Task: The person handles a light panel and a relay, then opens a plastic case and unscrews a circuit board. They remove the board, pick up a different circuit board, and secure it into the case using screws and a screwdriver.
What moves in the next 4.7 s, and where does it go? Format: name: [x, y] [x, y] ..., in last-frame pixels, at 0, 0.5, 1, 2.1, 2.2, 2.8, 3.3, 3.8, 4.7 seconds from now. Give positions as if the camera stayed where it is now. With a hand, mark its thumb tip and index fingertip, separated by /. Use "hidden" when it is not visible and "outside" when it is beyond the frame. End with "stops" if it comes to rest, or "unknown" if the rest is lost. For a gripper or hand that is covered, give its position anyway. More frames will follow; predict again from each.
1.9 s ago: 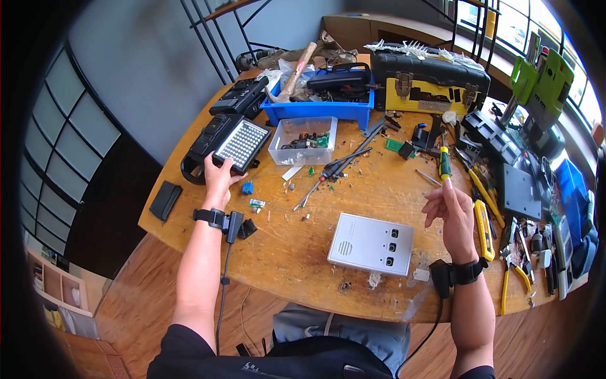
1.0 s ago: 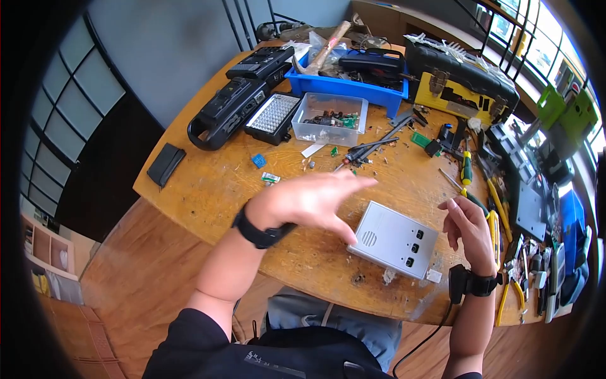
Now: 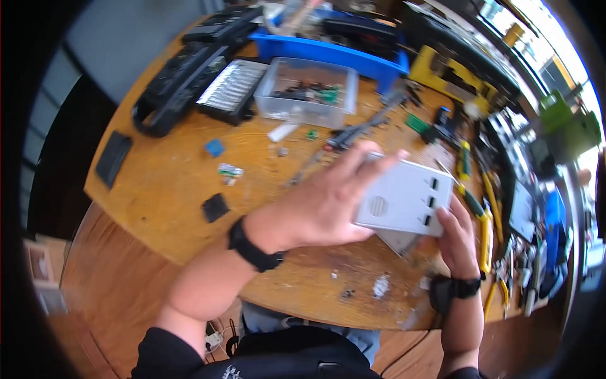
light grey plastic case with green circuit board: [403, 196] [376, 94] [394, 124] [436, 240] [433, 264] [413, 267] [415, 242] [363, 150] [377, 191]
flat grey plastic back cover: [401, 239] [397, 203] [404, 214] [420, 218] stops
long screwdriver with green and yellow handle: [460, 189] [460, 189] [460, 189] [460, 189] [460, 189] [460, 189] [459, 187] [479, 172] [434, 226]
left hand: [364, 229]/[404, 155] [311, 97]/[355, 121] [294, 98]/[397, 143] [390, 243]/[390, 234] [406, 258]/[395, 238] [400, 269]/[408, 209] [403, 242]/[400, 192] [312, 112]/[360, 110] [339, 197]/[377, 155]
right hand: [443, 206]/[430, 192] [441, 213]/[433, 197] [451, 207]/[438, 204] [476, 238]/[457, 204] [469, 241]/[446, 215] [489, 214]/[458, 208] [471, 215]/[481, 206] [505, 195]/[493, 185] [482, 249]/[472, 214]

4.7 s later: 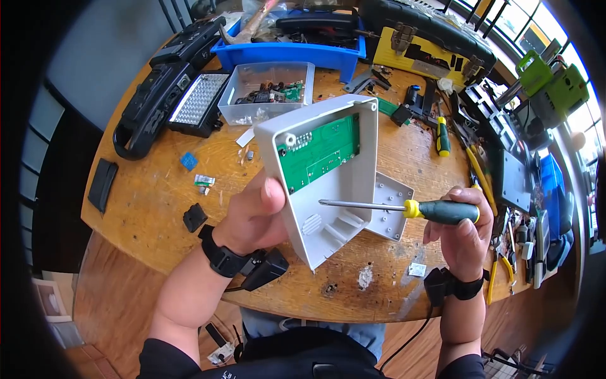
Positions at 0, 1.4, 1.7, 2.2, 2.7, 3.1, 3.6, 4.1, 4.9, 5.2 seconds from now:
light grey plastic case with green circuit board: [320, 178] [322, 199] [321, 174] [312, 167] [306, 165] [305, 174] [293, 167] [294, 166] [289, 178] [276, 181]
long screwdriver with green and yellow handle: [409, 208] [390, 197] [412, 186] [425, 184] [418, 186] [424, 197] [418, 200] [411, 206] [424, 214] [406, 212]
left hand: [267, 188]/[329, 142] [207, 140]/[320, 133] [234, 177]/[306, 141] [260, 221]/[297, 150] [278, 225]/[289, 146] [283, 258]/[292, 176] [272, 269]/[279, 186] [266, 249]/[275, 156] [267, 274]/[264, 168] [260, 254]/[258, 152]
right hand: [463, 227]/[448, 189] [430, 242]/[424, 189] [464, 215]/[442, 183] [478, 206]/[456, 183] [455, 216]/[452, 188] [505, 209]/[451, 190] [447, 222]/[446, 204] [418, 234]/[438, 215] [530, 238]/[449, 191] [455, 206]/[412, 226]

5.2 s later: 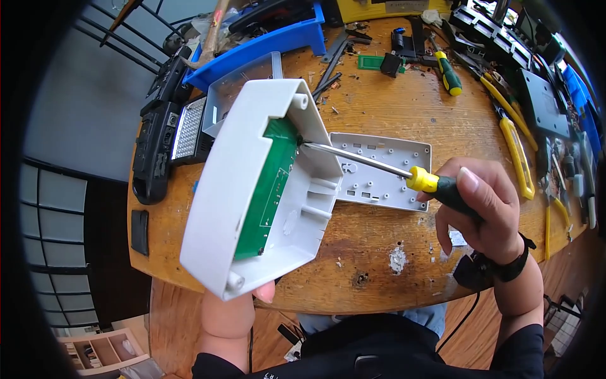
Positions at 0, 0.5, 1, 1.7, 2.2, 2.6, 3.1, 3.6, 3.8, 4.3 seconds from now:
light grey plastic case with green circuit board: [261, 188] [252, 195] [265, 201] [267, 190] [256, 189] [273, 199] [270, 186] [264, 186] [271, 195] [282, 187]
long screwdriver with green and yellow handle: [418, 178] [415, 189] [430, 195] [421, 170] [415, 178] [439, 186] [430, 176] [427, 174] [436, 179] [436, 173]
left hand: [262, 265]/[239, 164] [262, 344]/[230, 252] [265, 326]/[240, 223] [274, 265]/[255, 167] [266, 322]/[242, 228] [281, 280]/[258, 184] [280, 261]/[262, 170] [275, 271]/[258, 179] [278, 280]/[261, 188] [289, 295]/[273, 206]
right hand: [471, 158]/[426, 196] [430, 214]/[428, 180] [429, 209]/[444, 176] [490, 146]/[452, 202] [440, 213]/[451, 178] [539, 258]/[486, 148] [480, 184]/[479, 143] [491, 188]/[472, 140] [525, 192]/[483, 125] [506, 197]/[486, 113]

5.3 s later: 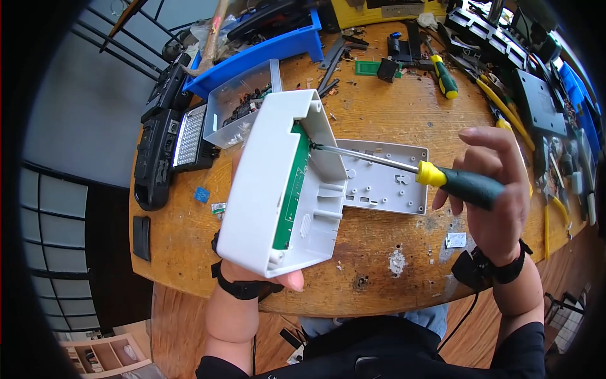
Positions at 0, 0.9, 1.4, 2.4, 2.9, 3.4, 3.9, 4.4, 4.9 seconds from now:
light grey plastic case with green circuit board: [282, 185] [282, 184] [286, 179] [285, 174] [283, 172] [293, 171] stops
long screwdriver with green and yellow handle: [426, 172] [427, 169] [426, 167] [419, 161] [416, 161] [422, 160] [419, 160] [428, 164] [431, 159]
left hand: [297, 294]/[282, 211] [268, 292]/[244, 201] [296, 290]/[275, 196] [243, 277]/[249, 190] [260, 287]/[262, 187] [325, 273]/[285, 133] unknown
right hand: [508, 195]/[461, 134] [500, 170]/[466, 124] [530, 178]/[471, 128] [504, 146]/[453, 132] [488, 151]/[451, 135] [479, 161]/[461, 124] [485, 152]/[456, 124] [480, 153]/[468, 128] [493, 161]/[475, 141]

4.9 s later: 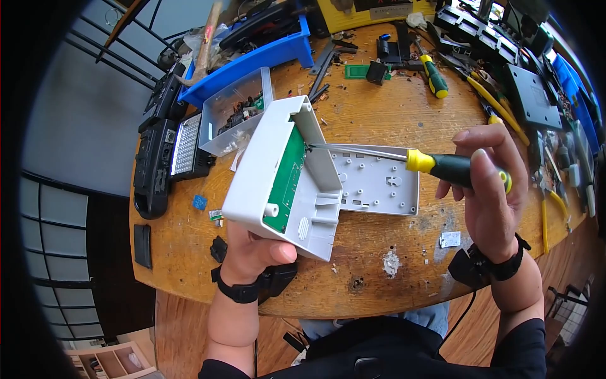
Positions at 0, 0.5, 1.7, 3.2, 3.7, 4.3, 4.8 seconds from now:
light grey plastic case with green circuit board: [285, 180] [287, 179] hidden [291, 186] [292, 189] [273, 189] [273, 190]
long screwdriver with green and yellow handle: [416, 160] [412, 165] [413, 169] [425, 162] [417, 160] [408, 158] [398, 165]
left hand: [284, 253]/[278, 168] [299, 253]/[268, 146] unknown
right hand: [479, 160]/[461, 140] [463, 175]/[457, 162] [464, 178]/[463, 168] [484, 175]/[474, 162] unknown

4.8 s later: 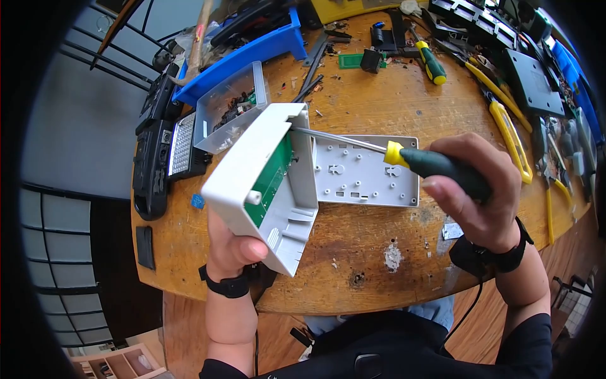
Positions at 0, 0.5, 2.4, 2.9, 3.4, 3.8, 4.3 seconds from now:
long screwdriver with green and yellow handle: [394, 153] [425, 162] [411, 152] [414, 152] [417, 152] [411, 149] [409, 145]
right hand: [420, 181]/[428, 155] [577, 181]/[451, 119] [477, 165]/[456, 109] [486, 153]/[460, 110] [508, 154]/[466, 107] [500, 140]/[453, 114] [492, 136]/[450, 111]

